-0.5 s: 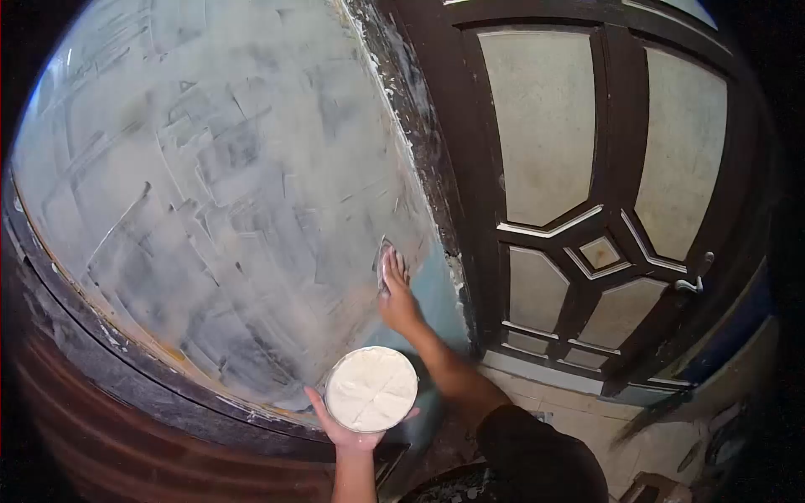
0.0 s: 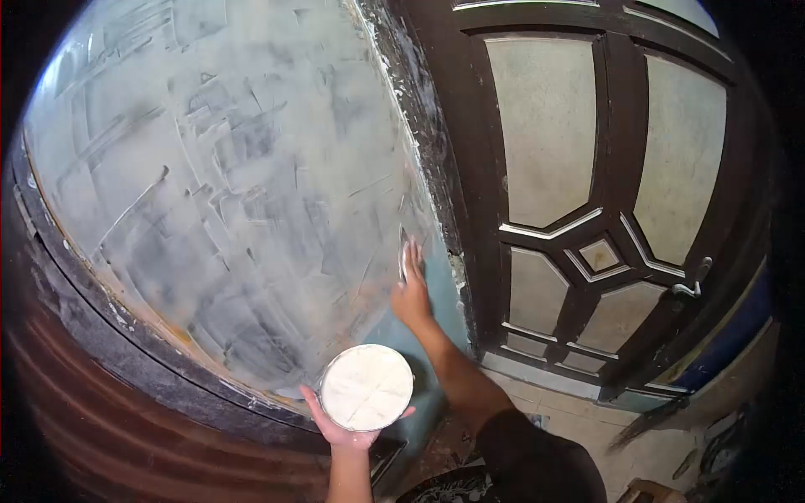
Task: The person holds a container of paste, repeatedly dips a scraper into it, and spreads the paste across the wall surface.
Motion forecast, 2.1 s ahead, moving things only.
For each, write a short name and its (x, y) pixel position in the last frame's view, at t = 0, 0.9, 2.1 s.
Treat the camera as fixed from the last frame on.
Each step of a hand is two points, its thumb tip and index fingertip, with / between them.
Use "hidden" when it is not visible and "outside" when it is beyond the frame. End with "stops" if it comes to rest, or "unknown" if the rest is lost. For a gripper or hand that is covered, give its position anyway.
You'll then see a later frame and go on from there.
round container of white paste: (366, 387) (361, 408) (368, 393)
red flat scraper: (404, 254) (427, 353) (402, 354)
left hand: (297, 390)/(356, 355) (296, 410)/(346, 378) (308, 393)/(355, 363)
right hand: (397, 282)/(408, 243) (445, 378)/(430, 355) (422, 367)/(404, 341)

